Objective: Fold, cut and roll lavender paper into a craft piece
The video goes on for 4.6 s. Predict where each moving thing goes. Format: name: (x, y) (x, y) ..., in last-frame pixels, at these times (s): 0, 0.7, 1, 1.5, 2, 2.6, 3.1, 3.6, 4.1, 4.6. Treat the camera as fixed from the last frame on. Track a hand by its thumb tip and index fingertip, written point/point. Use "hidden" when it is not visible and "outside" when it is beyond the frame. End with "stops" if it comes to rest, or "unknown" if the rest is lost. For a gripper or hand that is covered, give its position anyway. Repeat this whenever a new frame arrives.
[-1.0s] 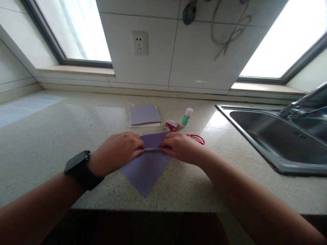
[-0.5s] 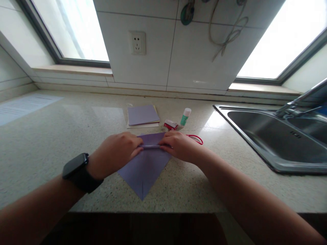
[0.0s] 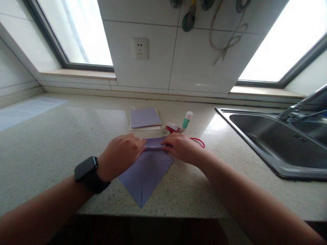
curled lavender paper strip: (154, 145) (154, 144) (154, 144) (156, 141) (160, 144) (162, 140) (161, 153) (161, 147) (167, 152) (166, 139)
left hand: (145, 147)/(142, 149) (141, 143)/(143, 145) (140, 144)/(143, 146) (146, 143)/(143, 144) (161, 151)/(160, 157) (162, 147)/(162, 152) (157, 157)/(147, 170) (158, 152)/(157, 157) (157, 148)/(158, 151) (166, 145)/(162, 145)
right hand: (163, 148)/(162, 148) (164, 147)/(163, 145) (163, 145)/(163, 146) (165, 141)/(166, 144) (166, 146)/(160, 138) (162, 139)/(155, 134) (168, 153)/(172, 152) (168, 136)/(176, 148) (166, 160)/(167, 158) (170, 141)/(170, 143)

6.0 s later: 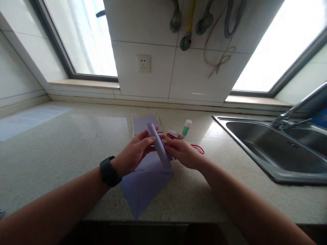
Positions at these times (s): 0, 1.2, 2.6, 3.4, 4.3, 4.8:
curled lavender paper strip: (159, 148) (159, 143) (160, 152) stops
left hand: (156, 136)/(160, 129) (159, 141)/(158, 135) (163, 160)/(159, 159) (160, 159)/(153, 158) (157, 156)/(151, 156) (158, 155)/(151, 156)
right hand: (163, 148)/(163, 153) (165, 143)/(168, 148) (168, 153)/(165, 149) (167, 152)/(167, 153) (164, 154)/(162, 153) (163, 152)/(161, 153)

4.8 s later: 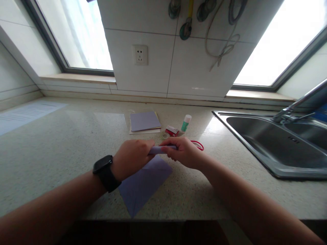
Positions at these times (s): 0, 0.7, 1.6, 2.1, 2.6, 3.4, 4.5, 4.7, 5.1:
curled lavender paper strip: (157, 150) (158, 151) (161, 145) (164, 142) (165, 143) (166, 141) (161, 137) (161, 137) (161, 142)
left hand: (156, 152)/(149, 153) (158, 154)/(149, 155) (163, 149)/(161, 150) (165, 145)/(164, 153) (168, 151)/(169, 150) (162, 141)/(161, 144) (153, 136)/(151, 128) (152, 135)/(152, 131) (153, 140)/(154, 133)
right hand: (161, 149)/(159, 150) (162, 152)/(158, 151) (166, 142)/(162, 142) (168, 138)/(165, 132) (170, 138)/(167, 136) (172, 139)/(173, 130) (171, 136)/(173, 141) (172, 137)/(169, 132) (174, 143)/(165, 134)

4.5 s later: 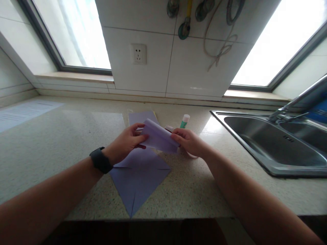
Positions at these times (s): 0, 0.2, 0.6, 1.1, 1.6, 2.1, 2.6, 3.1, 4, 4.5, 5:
curled lavender paper strip: (160, 137) (159, 137) (160, 141) (160, 149) (164, 153) (163, 152) (158, 150) (161, 151) (161, 152) (160, 151) (157, 148)
lavender paper square with diagonal slits: (139, 170) (139, 170) (139, 170) (139, 170) (139, 170) (139, 170) (139, 170) (139, 170) (139, 170) (144, 189) (143, 189)
left hand: (151, 135)/(149, 128) (150, 135)/(150, 131) (152, 140)/(153, 133) (150, 147)/(151, 134) (163, 169)/(160, 168) unknown
right hand: (170, 136)/(171, 140) (171, 136)/(168, 131) (172, 142)/(163, 134) (170, 149)/(166, 146) (169, 151)/(166, 147) (169, 149)/(168, 149) (164, 167)/(165, 166) (166, 167)/(163, 164) (166, 171)/(164, 169) (165, 168)/(163, 168) (166, 167)/(164, 166)

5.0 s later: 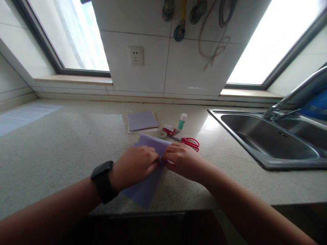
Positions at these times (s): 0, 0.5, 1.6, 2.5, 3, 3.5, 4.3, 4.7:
curled lavender paper strip: (156, 146) (157, 144) (161, 153) (155, 149) (158, 152) (157, 155) (157, 150) (161, 152)
lavender paper square with diagonal slits: (144, 184) (145, 180) (145, 180) (141, 177) (140, 177) (140, 179) (140, 177) (141, 173)
left hand: (158, 163)/(155, 165) (155, 157)/(155, 159) (152, 149)/(153, 152) (157, 156)/(150, 154) (156, 157)/(152, 154) (151, 159)/(150, 158) (151, 153)/(154, 148) (150, 149)/(151, 151)
right hand: (165, 164)/(163, 163) (165, 155)/(163, 156) (162, 161)/(165, 158) (156, 152)/(160, 149) (163, 159)/(163, 155) (160, 160)/(162, 159) (162, 154)/(162, 153) (163, 157)/(162, 155)

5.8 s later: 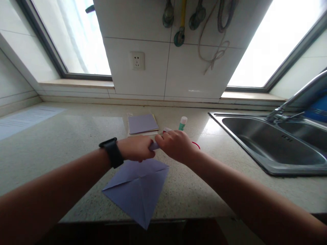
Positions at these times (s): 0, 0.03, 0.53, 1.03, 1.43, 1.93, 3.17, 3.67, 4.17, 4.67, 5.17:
curled lavender paper strip: (154, 146) (154, 146) (159, 148) (152, 148) (153, 145) (163, 148) (162, 150) (160, 150) (152, 148) (159, 148) (161, 151)
left hand: (154, 154)/(148, 158) (155, 155)/(148, 159) (151, 141)/(149, 145) (155, 154)/(153, 150) (153, 146)/(151, 147) (155, 140)/(154, 144) (154, 146)/(153, 150) (150, 145)/(149, 151) (155, 154)/(149, 155) (151, 147)/(148, 151) (151, 145)/(151, 151)
right hand: (164, 140)/(162, 144) (164, 140)/(162, 144) (160, 158)/(165, 158) (162, 140)/(162, 144) (163, 140)/(161, 143) (158, 153)/(162, 154) (160, 154)/(160, 156) (161, 152)/(164, 153) (160, 141)/(159, 146) (162, 147)/(164, 148) (161, 159)/(163, 159)

